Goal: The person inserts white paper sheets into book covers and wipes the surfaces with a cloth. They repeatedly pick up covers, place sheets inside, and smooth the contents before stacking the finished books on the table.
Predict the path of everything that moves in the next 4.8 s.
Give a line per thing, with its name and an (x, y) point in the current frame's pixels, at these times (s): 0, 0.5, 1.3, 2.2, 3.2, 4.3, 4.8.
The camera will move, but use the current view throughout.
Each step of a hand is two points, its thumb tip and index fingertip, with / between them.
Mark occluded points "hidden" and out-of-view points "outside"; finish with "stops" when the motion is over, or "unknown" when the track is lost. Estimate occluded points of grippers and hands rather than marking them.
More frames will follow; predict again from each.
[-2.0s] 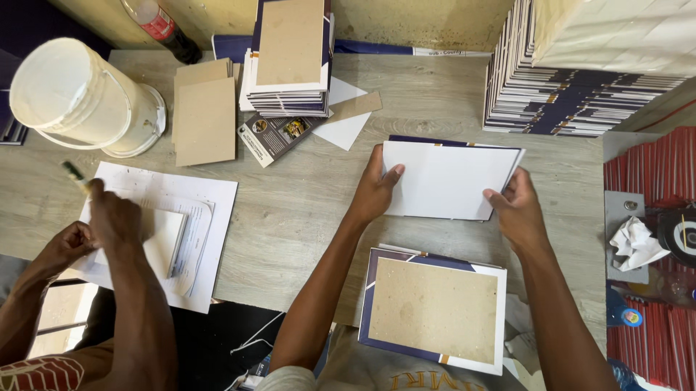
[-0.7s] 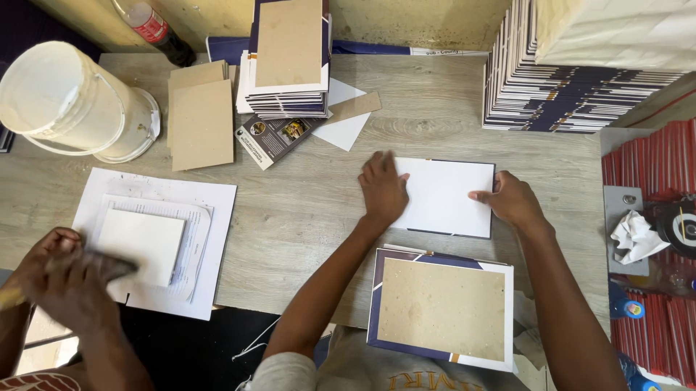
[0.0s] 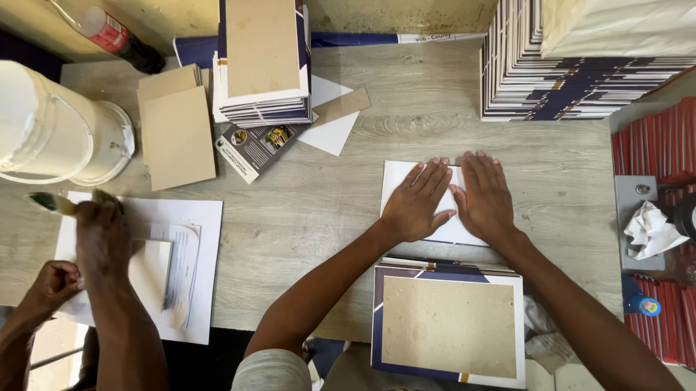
navy and white printed book cover: (448, 325) (448, 325) (448, 325) (449, 333) (456, 341) (463, 342) (466, 345)
small stack of unlined covers: (448, 323) (448, 323) (448, 323) (448, 331) (454, 338) (461, 340) (463, 342)
left hand: (456, 218)/(451, 178) (438, 221)/(442, 191) (423, 211)/(400, 172) (374, 311)/(377, 290) (374, 302)/(389, 280) (385, 297)/(379, 281) (388, 299)/(393, 284)
right hand: (449, 191)/(460, 165) (458, 205)/(475, 173) (535, 314)/(545, 289) (535, 343)/(517, 298) (566, 334)/(508, 284) (548, 326)/(495, 289) (546, 329)/(509, 286)

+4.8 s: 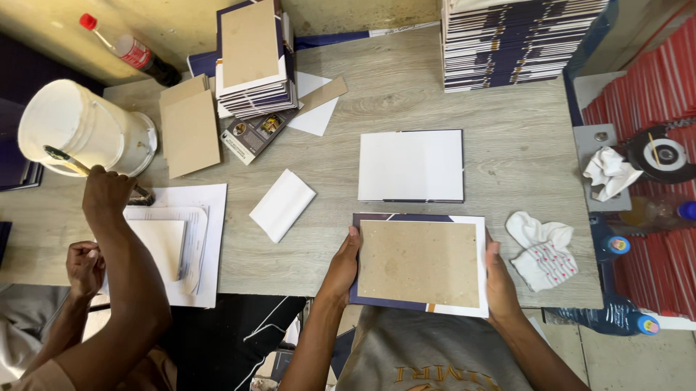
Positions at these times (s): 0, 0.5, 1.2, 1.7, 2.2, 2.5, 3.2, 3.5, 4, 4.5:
navy and white printed book cover: (419, 264) (417, 264) (410, 260) (410, 260) (410, 260) (410, 260) (410, 260) (417, 264) (421, 284) (427, 296)
small stack of unlined covers: (419, 264) (399, 263) (392, 257) stops
white paper sheet: (283, 205) (283, 205) (282, 205) (290, 209) (354, 335) (386, 350) (415, 267) (418, 269) (426, 288) (428, 298)
left hand: (352, 233)/(367, 233) (341, 266)/(357, 255) (294, 191)/(290, 178) (285, 192)/(294, 192) (348, 288)/(351, 303) (358, 336)/(362, 341) (362, 236)/(352, 219) (364, 243)/(346, 218) (361, 257)/(356, 232) (348, 265)/(354, 250)
right hand: (498, 252)/(473, 229) (508, 275)/(476, 240) (537, 263)/(511, 245) (543, 267)/(541, 250) (385, 292)/(389, 263) (413, 335)/(415, 324) (476, 241)/(487, 227) (478, 255)/(493, 228) (503, 253)/(500, 252) (514, 258)/(506, 271)

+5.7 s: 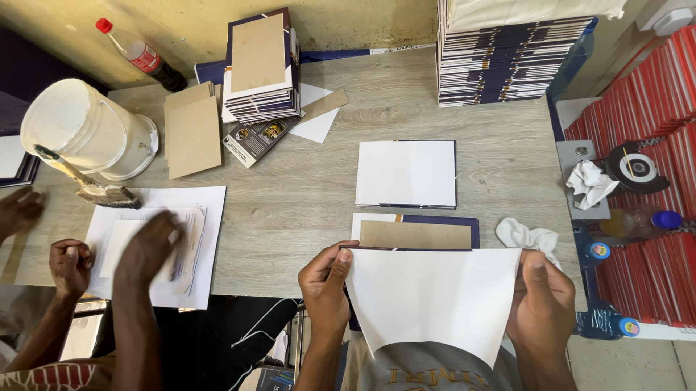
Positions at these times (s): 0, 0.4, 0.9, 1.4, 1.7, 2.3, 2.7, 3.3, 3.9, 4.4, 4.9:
navy and white printed book cover: (432, 295) (431, 298) (410, 268) (434, 242) (421, 257) stops
white paper sheet: (432, 299) (430, 303) (411, 268) (436, 242) (421, 257) stops
white cloth with red dots: (529, 238) (529, 238) (529, 238) (529, 238) (529, 238) (502, 251) (400, 208) hidden hidden (466, 228) (451, 235)
left hand: (346, 257)/(358, 252) (347, 258)/(360, 254) (330, 248)/(342, 243) (375, 287)/(370, 255) (375, 290)/(346, 259) (487, 331)/(443, 254) (475, 315)/(456, 273) (477, 327)/(458, 272) (406, 235)/(386, 205) (405, 237)/(366, 201) (390, 228)/(354, 202)
right hand: (525, 261)/(510, 284) (512, 261)/(507, 287) (481, 279)/(472, 277) (507, 274)/(493, 279) (479, 295)/(493, 267) (513, 242)/(514, 251) (417, 217)/(431, 234) (381, 297)/(379, 301) (418, 266)/(430, 272) (473, 215)/(486, 240) (404, 313)/(408, 322)

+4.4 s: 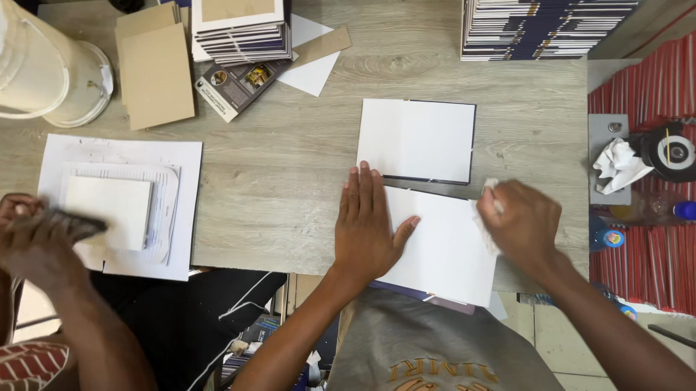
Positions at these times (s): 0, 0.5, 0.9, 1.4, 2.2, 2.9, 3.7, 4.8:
navy and white printed book cover: (432, 245) (432, 245) (432, 245) (428, 246) (418, 136) (433, 130) (429, 111) (413, 121)
white cloth with red dots: (488, 217) (467, 221) (452, 224) (511, 224) stops
left hand: (419, 224)/(375, 177) (401, 211)/(360, 177) (397, 209)/(364, 181) (372, 199)/(372, 181) (359, 166)/(366, 158) (378, 126)/(387, 113) (369, 118)/(370, 111) (371, 113)/(367, 102)
right hand: (494, 201)/(506, 231) (407, 300)/(411, 310) (453, 195)/(463, 213) (517, 227)/(517, 211) (490, 153)/(488, 164) (471, 146)/(480, 126) (468, 136)/(476, 124) (410, 102)/(423, 94)

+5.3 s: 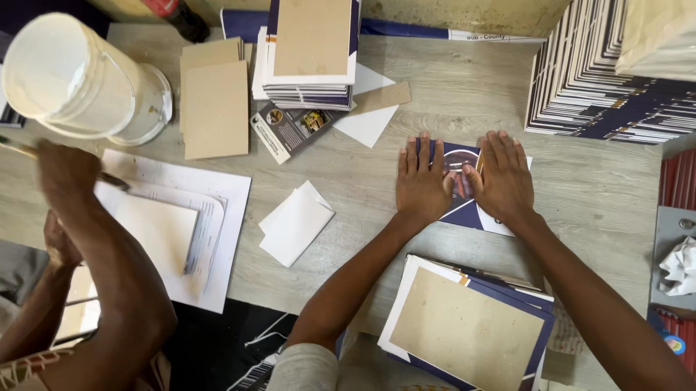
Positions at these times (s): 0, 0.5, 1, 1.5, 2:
white paper sheet: (296, 224) (297, 222) (297, 227) (377, 304) outside
left hand: (457, 181)/(440, 151) (313, 204)/(297, 193) (263, 258)/(268, 259) (345, 310)/(343, 312) outside/(416, 377)
right hand: (465, 175)/(485, 149) (602, 218)/(589, 215) (625, 284)/(611, 283) (399, 334)/(389, 329) outside

